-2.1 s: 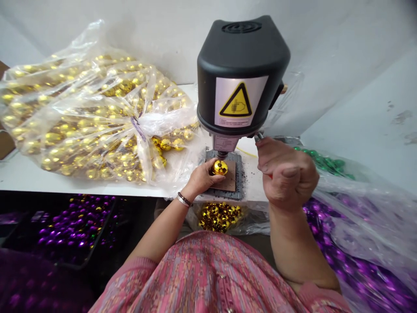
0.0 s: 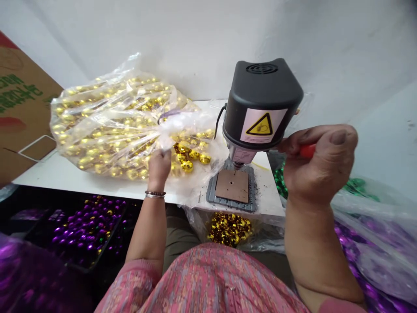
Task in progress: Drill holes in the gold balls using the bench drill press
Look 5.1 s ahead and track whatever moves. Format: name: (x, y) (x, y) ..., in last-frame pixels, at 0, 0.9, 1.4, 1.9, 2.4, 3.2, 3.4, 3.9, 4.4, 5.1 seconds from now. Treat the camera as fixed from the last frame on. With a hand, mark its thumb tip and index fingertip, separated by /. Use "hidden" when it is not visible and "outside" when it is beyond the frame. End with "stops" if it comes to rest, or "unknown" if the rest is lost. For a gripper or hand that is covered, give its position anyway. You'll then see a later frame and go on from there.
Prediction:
drill press lever with red knob: (303, 150) (302, 155) (308, 114) (310, 111) (314, 111) (296, 165) (292, 171) (290, 173) (294, 166) (286, 173)
shiny gold ball: hidden (210, 172) (222, 181) (224, 176) (233, 178) stops
left hand: (168, 152)/(168, 154) (209, 175)/(210, 161) (224, 183)/(220, 172) (231, 180)/(223, 170) (234, 187)/(233, 172) stops
right hand: (338, 132)/(306, 142) (332, 140)/(302, 148) (339, 67)/(305, 104) (380, 45)/(304, 98) (381, 46)/(304, 100) (307, 156)/(293, 168) (296, 170)/(285, 177) (292, 175)/(283, 179) (300, 160)/(287, 170) (284, 182)/(280, 184)

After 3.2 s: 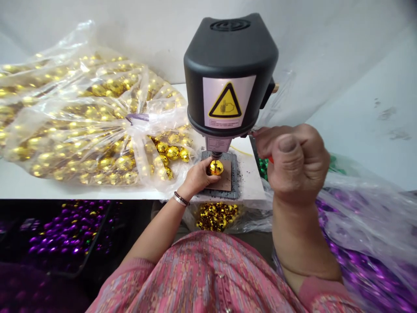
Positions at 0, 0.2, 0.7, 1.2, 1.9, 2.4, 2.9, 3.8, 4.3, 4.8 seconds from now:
drill press lever with red knob: (270, 152) (267, 160) (265, 162) (269, 154) (261, 161) (259, 162) (256, 163) (278, 86) (285, 85) (285, 85)
shiny gold ball: (216, 168) (217, 167) (217, 168) (216, 168) (216, 169) (217, 169) (217, 169) (214, 194) hidden hidden
left hand: (218, 177)/(217, 161) (218, 177)/(217, 162) (218, 177)/(217, 161) (218, 177)/(217, 160) (218, 178)/(217, 160) (219, 178)/(217, 161) (218, 178)/(217, 161) (215, 210)/(216, 183) (190, 194)/(191, 183) (153, 170)/(152, 165)
right hand: (282, 141)/(268, 155) (270, 158)/(260, 167) (267, 164)/(257, 169) (275, 147)/(262, 158) (259, 172)/(254, 175) (258, 176)/(252, 177) (257, 178)/(251, 180) (316, 19)/(284, 74) (247, 166)/(242, 166) (180, 150)/(187, 142)

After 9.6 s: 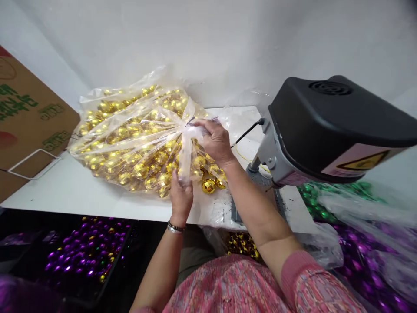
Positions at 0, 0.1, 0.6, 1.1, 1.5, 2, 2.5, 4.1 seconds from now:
clear plastic bag of gold balls: (145, 142) (146, 142) (145, 144) (153, 145) (153, 147) (153, 149) hidden (167, 152)
left hand: (193, 181)/(183, 174) (192, 185)/(189, 181) (200, 187)/(180, 173) (197, 202)/(191, 181) (185, 200)/(176, 185) (187, 203)/(179, 190) unknown
right hand: (204, 131)/(193, 122) (206, 124)/(195, 114) (207, 147)/(204, 131) (217, 156)/(222, 153) (196, 189)/(201, 181) (222, 163)/(228, 146) (199, 199)/(198, 193) (297, 238)/(285, 231)

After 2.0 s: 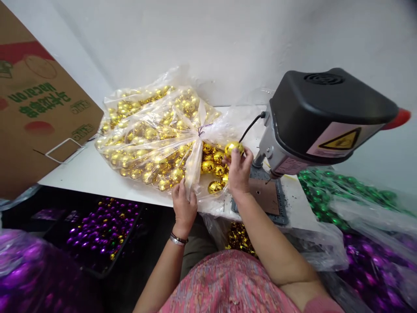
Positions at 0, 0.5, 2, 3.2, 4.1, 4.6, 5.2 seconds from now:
drill press lever with red knob: (395, 119) (395, 119) (395, 119) (395, 119) (403, 144) (369, 186) (359, 193)
shiny gold ball: hidden hidden (241, 189) (259, 188) stops
right hand: (224, 153)/(231, 138) (201, 186)/(200, 181) (292, 228)/(281, 222) (324, 231)/(312, 226) outside/(399, 117) (390, 178)/(358, 170) (384, 197)/(362, 190)

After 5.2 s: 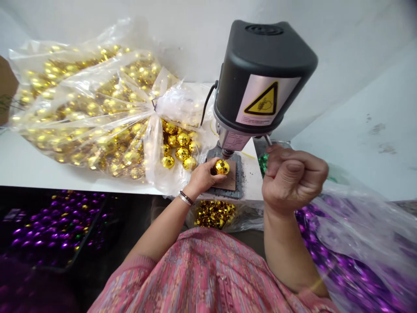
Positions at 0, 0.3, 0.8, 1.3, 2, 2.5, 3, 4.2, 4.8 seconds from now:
drill press lever with red knob: (277, 162) (274, 162) (298, 134) (296, 140) (297, 141) (304, 79) (298, 86) (291, 155) (292, 155)
shiny gold ball: (222, 168) (222, 167) (219, 180) hidden hidden hidden hidden hidden hidden
shiny gold ball: (190, 163) (190, 163) (190, 163) (190, 162) (202, 172) (205, 167) (214, 167) (222, 166) (220, 166)
left hand: (224, 176)/(221, 160) (224, 177)/(222, 161) (220, 193)/(221, 170) (193, 165)/(187, 155) (200, 173)/(198, 160) (213, 172)/(205, 160) (218, 173)/(213, 160) (224, 176)/(223, 163) (222, 175)/(223, 158)
right hand: (293, 164)/(280, 159) (294, 165)/(277, 164) (347, 92)/(307, 110) (340, 106)/(303, 119) (337, 107)/(303, 115) (339, 22)/(318, 49) (334, 36)/(317, 51) (312, 132)/(309, 120) (311, 134)/(297, 133)

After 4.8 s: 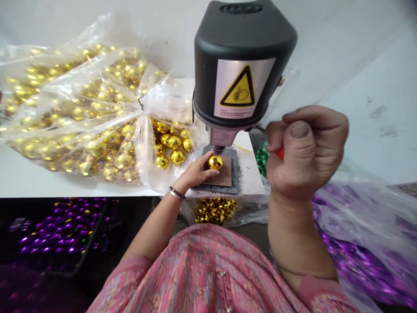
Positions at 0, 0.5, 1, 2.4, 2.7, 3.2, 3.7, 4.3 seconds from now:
drill press lever with red knob: (277, 149) (277, 148) (267, 159) (288, 90) (286, 94) (288, 94) (290, 94) (289, 74)
shiny gold ball: (177, 156) (177, 156) (177, 156) (177, 156) (177, 156) (179, 157) (182, 157) (200, 167)
left hand: (217, 172)/(217, 154) (218, 174)/(217, 155) (218, 174)/(218, 157) (215, 179)/(217, 160) (214, 176)/(215, 161) (184, 157)/(186, 151) (188, 161)/(182, 151) (201, 165)/(200, 158)
right hand: (294, 124)/(281, 124) (293, 125)/(280, 120) (278, 143)/(271, 136) (331, 23)/(293, 54) (339, 22)/(292, 59) (338, 25)/(295, 62) (340, 29)/(295, 66) outside/(293, 44)

